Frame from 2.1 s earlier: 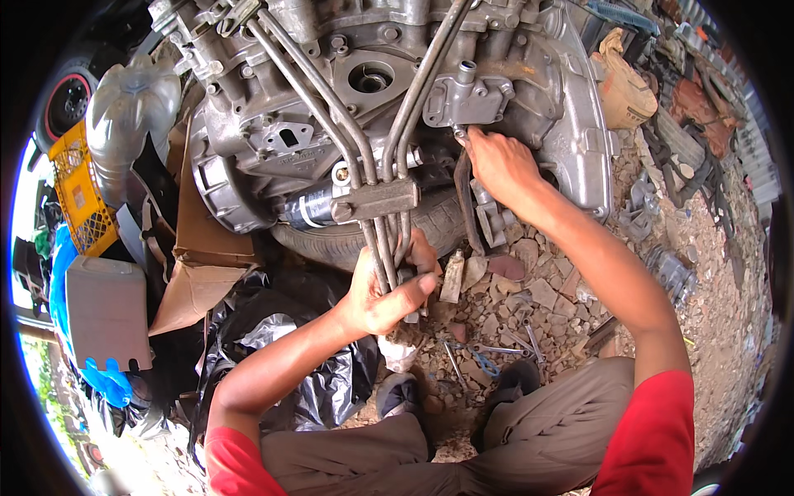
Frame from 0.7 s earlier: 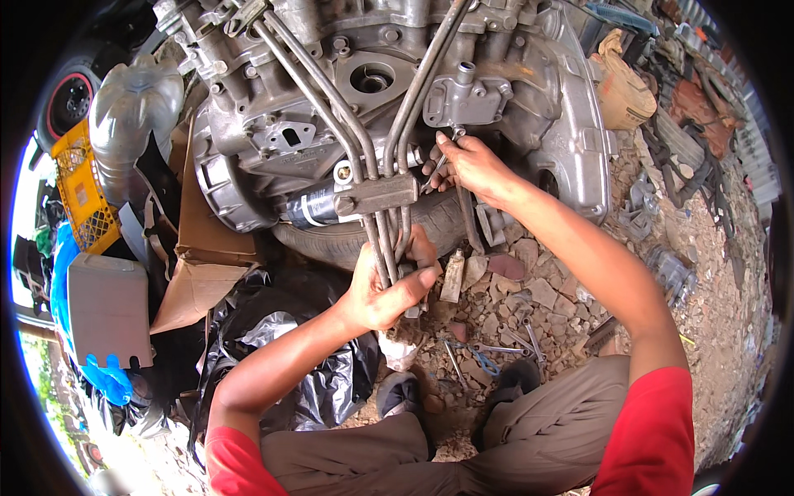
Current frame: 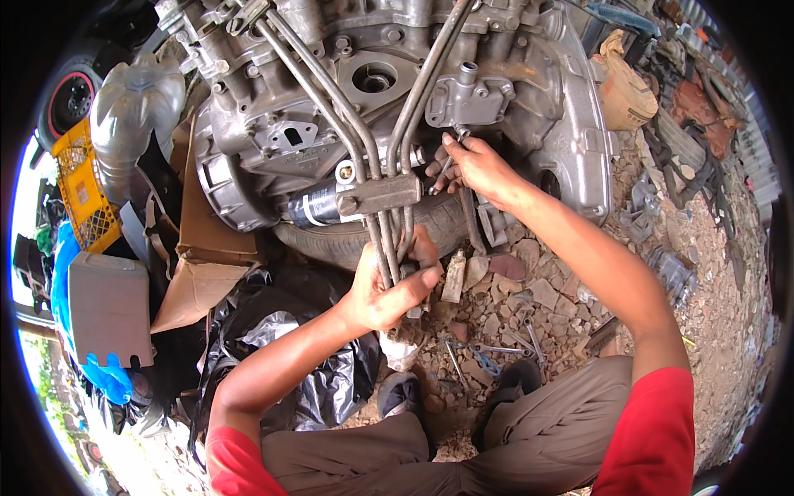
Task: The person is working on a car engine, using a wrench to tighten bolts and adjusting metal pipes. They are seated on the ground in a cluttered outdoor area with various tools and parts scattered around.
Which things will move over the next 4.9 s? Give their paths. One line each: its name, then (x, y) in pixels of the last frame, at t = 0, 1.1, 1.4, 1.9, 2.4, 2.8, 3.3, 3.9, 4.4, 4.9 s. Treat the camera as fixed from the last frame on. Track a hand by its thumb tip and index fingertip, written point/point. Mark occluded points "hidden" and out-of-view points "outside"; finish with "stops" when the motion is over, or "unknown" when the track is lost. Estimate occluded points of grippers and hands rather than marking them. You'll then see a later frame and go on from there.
metal fuel pipe assembly with clamp: (380, 195) (383, 195) (390, 198) (380, 202) (384, 199) (377, 199) (362, 199) (373, 195) (381, 192) (380, 199)
small silver combination wrench: (447, 164) (439, 155) (445, 155) (465, 139) (446, 164) (462, 150) (458, 135) (454, 146) (454, 168) (440, 163)
right hand: (443, 137)/(439, 157) (440, 133)/(432, 152) (448, 132)/(441, 155) (463, 149)/(476, 156) (443, 137)/(441, 163) (450, 148)/(457, 166) (466, 144)/(477, 148) (444, 140)/(446, 156) (447, 139)/(446, 164) (440, 134)/(432, 157)

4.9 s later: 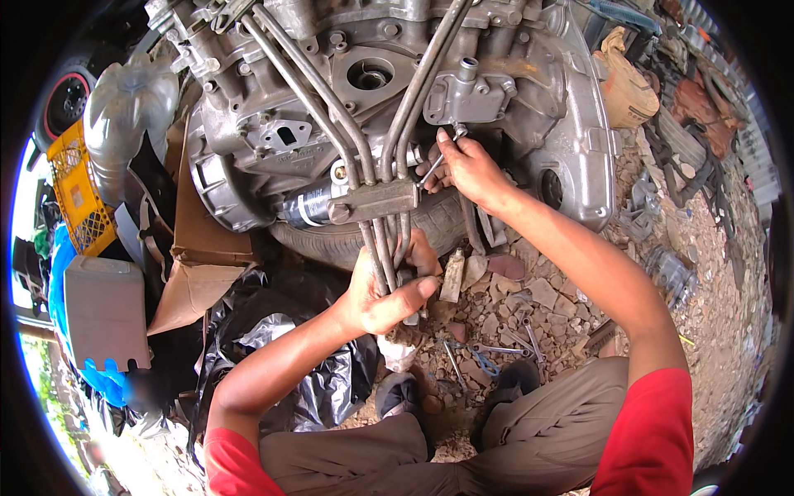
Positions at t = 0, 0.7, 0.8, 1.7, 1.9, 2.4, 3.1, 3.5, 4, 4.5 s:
small silver combination wrench: (438, 161) (450, 167) (446, 165) (461, 133) (464, 144) (442, 158) (458, 170) (444, 160) (463, 134) (448, 163)
right hand: (439, 132)/(430, 156) (441, 137)/(444, 166) (440, 139)/(445, 165) (467, 141)/(480, 148) (447, 149)/(460, 171) (445, 129)/(437, 155) (442, 149)/(448, 173) (443, 130)/(435, 159) (470, 141)/(483, 145) (441, 134)/(442, 161)

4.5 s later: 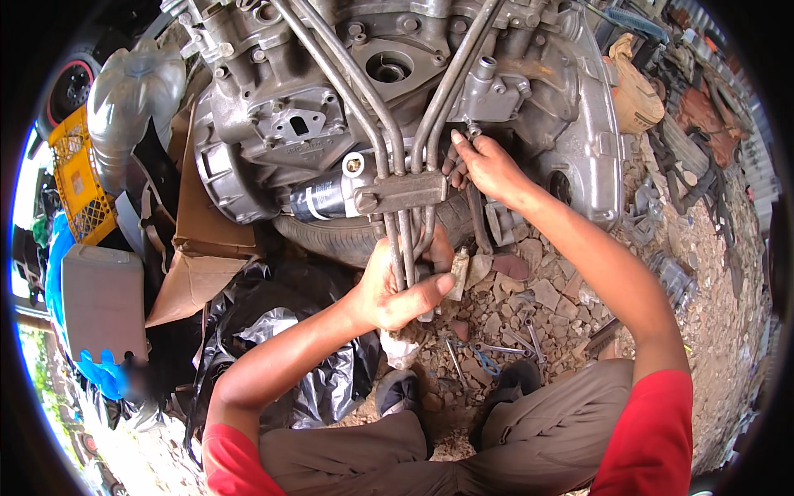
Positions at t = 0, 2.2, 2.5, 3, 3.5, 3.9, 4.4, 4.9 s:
small silver combination wrench: (458, 161) (489, 132) (487, 132) (484, 128) (491, 130) (491, 154) (476, 161) (477, 168)
right hand: (452, 132)/(451, 159) (466, 129)/(466, 143) (463, 125)/(467, 149) (457, 123)/(461, 140) (464, 127)/(462, 136) (488, 125)/(463, 134) (481, 123)/(463, 130) (482, 123)/(466, 130)

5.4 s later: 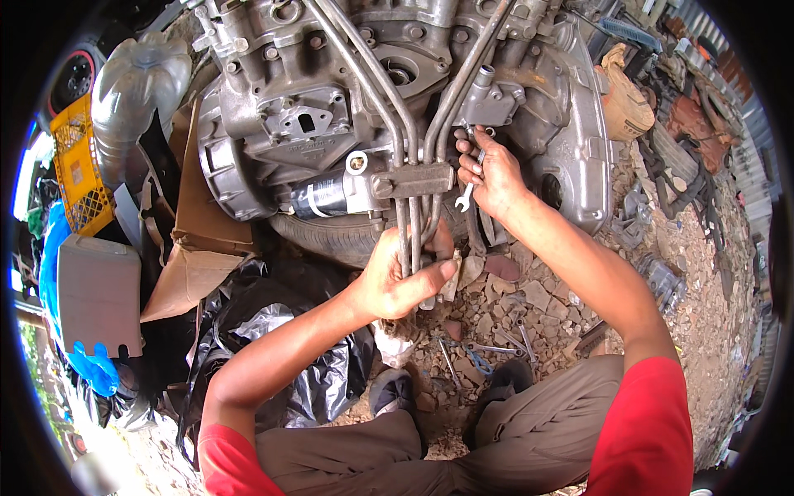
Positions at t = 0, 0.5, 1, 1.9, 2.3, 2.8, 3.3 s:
metal fuel pipe assembly with clamp: (414, 181) (417, 183) (408, 216) (409, 201) (411, 201) (406, 203) (405, 203)
small silver combination wrench: (475, 170) (472, 174) (459, 172) (447, 179) (461, 176) (452, 184) (452, 181)
left hand: (453, 268)/(434, 264) (452, 268)/(438, 268) (459, 286)/(435, 284) (450, 206)/(459, 251) (460, 215)/(461, 253) stops

